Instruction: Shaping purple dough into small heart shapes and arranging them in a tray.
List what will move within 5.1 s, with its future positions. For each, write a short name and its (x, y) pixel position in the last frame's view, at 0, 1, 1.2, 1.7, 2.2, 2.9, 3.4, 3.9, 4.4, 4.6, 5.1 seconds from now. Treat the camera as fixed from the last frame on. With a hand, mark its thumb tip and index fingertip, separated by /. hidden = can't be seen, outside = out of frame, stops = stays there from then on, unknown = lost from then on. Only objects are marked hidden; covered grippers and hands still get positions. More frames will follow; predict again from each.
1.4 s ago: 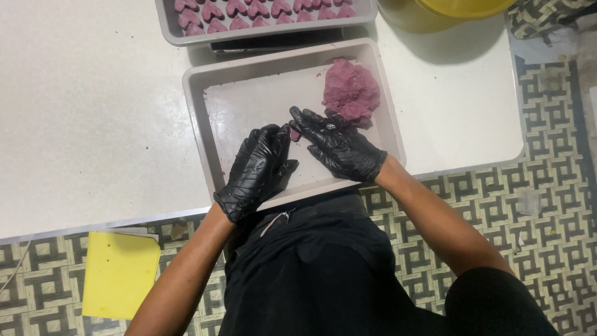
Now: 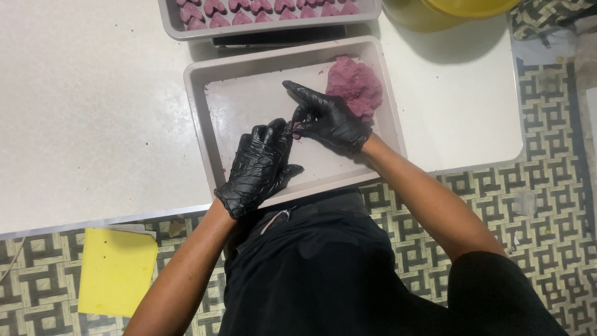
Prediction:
left hand: (299, 168)/(294, 129) (299, 170)/(291, 126) (298, 170)/(291, 125) (297, 169)/(290, 125) (304, 171)/(295, 124) (302, 174)/(295, 126) (297, 166)/(284, 121) stops
right hand: (290, 133)/(282, 86) (292, 136)/(292, 92) (293, 133)/(294, 92) (291, 127)/(290, 98) (303, 115)/(292, 92) (323, 145)/(299, 130) (307, 147)/(292, 120) (312, 156)/(293, 131) (315, 160)/(293, 139) (316, 153)/(296, 129) (315, 149)/(299, 123)

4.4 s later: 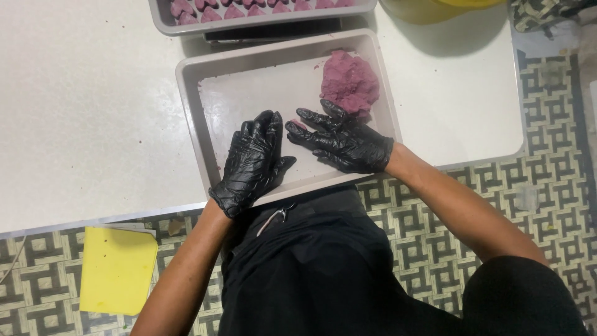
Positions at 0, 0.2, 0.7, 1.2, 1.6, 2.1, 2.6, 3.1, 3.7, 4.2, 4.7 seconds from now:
heart-shaped metal cutter: (298, 128) (298, 128) (298, 128) (298, 127) (297, 126) (298, 126) (298, 126) (297, 119) (255, 83) stops
left hand: (292, 160)/(278, 114) (291, 160)/(279, 115) (292, 161)/(280, 116) (289, 116)/(279, 110) (294, 134)/(289, 119) (296, 135)/(291, 126) (297, 135)/(293, 125) (297, 131)/(296, 112) (259, 91)/(247, 72) stops
right hand: (310, 153)/(286, 132) (310, 146)/(290, 122) (310, 143)/(293, 116) (303, 131)/(298, 93) (301, 126)/(297, 91) (303, 127)/(300, 92) (304, 126)/(301, 87) (306, 122)/(307, 84) (301, 119)/(288, 126) (284, 113)/(286, 130) (287, 134)/(276, 110)

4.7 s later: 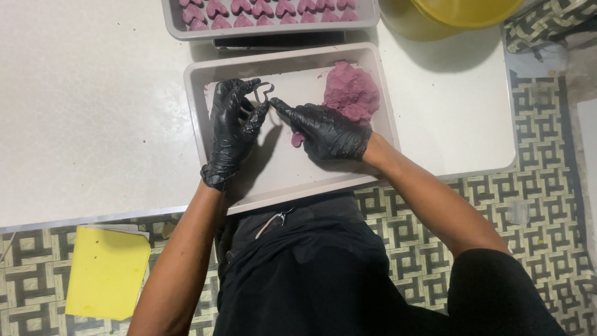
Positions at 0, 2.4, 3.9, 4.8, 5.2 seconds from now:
heart-shaped metal cutter: (264, 92) (284, 128) (290, 135) stops
gray tray of dough hearts: (271, 14) (271, 14) outside (76, 51) (85, 62)
left hand: (268, 100)/(256, 82) (277, 119)/(273, 85) (56, 102)/(52, 100) (52, 155)/(59, 163) (28, 148)/(3, 163)

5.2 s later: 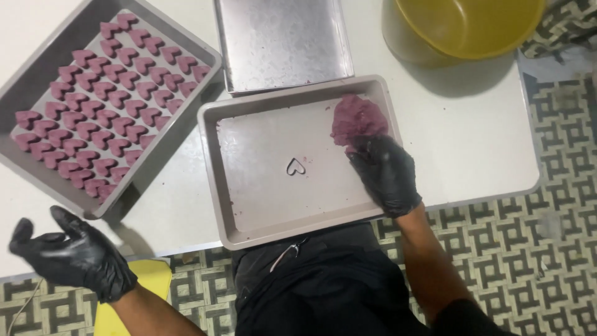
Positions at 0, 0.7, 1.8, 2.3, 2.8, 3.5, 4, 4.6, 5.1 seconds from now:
small chunk of purple dough: (362, 147) (359, 146) (312, 159) (326, 152) (342, 144) stops
left hand: (56, 201)/(35, 216) (292, 169)/(283, 154) (296, 168)/(298, 164) (302, 177)/(300, 167) (302, 178)/(299, 169) (302, 180)/(301, 170) stops
right hand: (351, 151)/(361, 140) (349, 151)/(367, 140) (302, 167)/(299, 150) (311, 167)/(308, 150) (313, 169)/(307, 162) (308, 170)/(317, 160) (301, 179)/(302, 171) (311, 176)/(308, 164) (307, 171)/(305, 158)

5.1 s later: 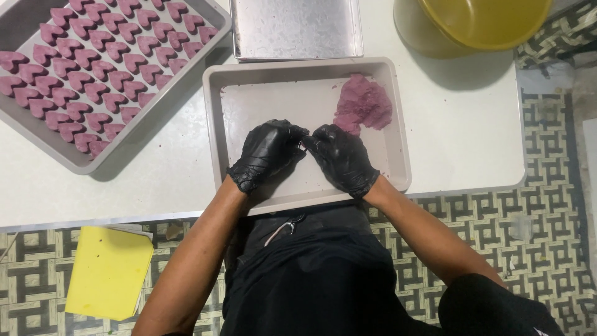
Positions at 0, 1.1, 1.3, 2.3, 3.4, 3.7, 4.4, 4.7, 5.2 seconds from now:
heart-shaped metal cutter: (303, 145) (308, 146) (308, 148) (307, 144) (313, 145) (315, 146) (305, 151) stops
left hand: (302, 155)/(304, 148) (309, 181)/(307, 147) (301, 173)/(302, 141) (306, 186)/(309, 149) (310, 183)/(315, 139) (310, 184)/(318, 140) (293, 152)/(291, 139) (285, 151)/(284, 140) (289, 156)/(286, 146)
right hand: (309, 148)/(309, 135) (310, 149)/(312, 143) (310, 150)/(310, 138) (319, 154)/(309, 140) (356, 123)/(358, 107) (347, 126)/(346, 117) (305, 151)/(298, 147) (304, 152)/(300, 148) (295, 151)/(290, 146)

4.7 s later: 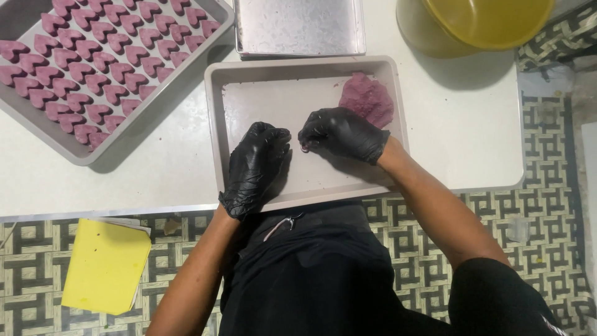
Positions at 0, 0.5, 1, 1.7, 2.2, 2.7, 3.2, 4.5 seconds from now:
small purple dough heart: (305, 146) (306, 141) (314, 142) (317, 143) (315, 141) (307, 145) stops
left hand: (287, 147)/(286, 136) (291, 152)/(289, 142) (303, 176)/(309, 136) (307, 166)/(310, 144) (305, 173)/(310, 144) (297, 166)/(301, 148) (297, 166)/(301, 146) (313, 182)/(311, 134)
right hand: (306, 148)/(302, 144) (297, 147)/(292, 142) (325, 130)/(321, 125) (315, 141)/(310, 139) (314, 133)/(310, 134) (309, 146)/(303, 143) (310, 136)/(302, 129) (316, 156)/(308, 130)

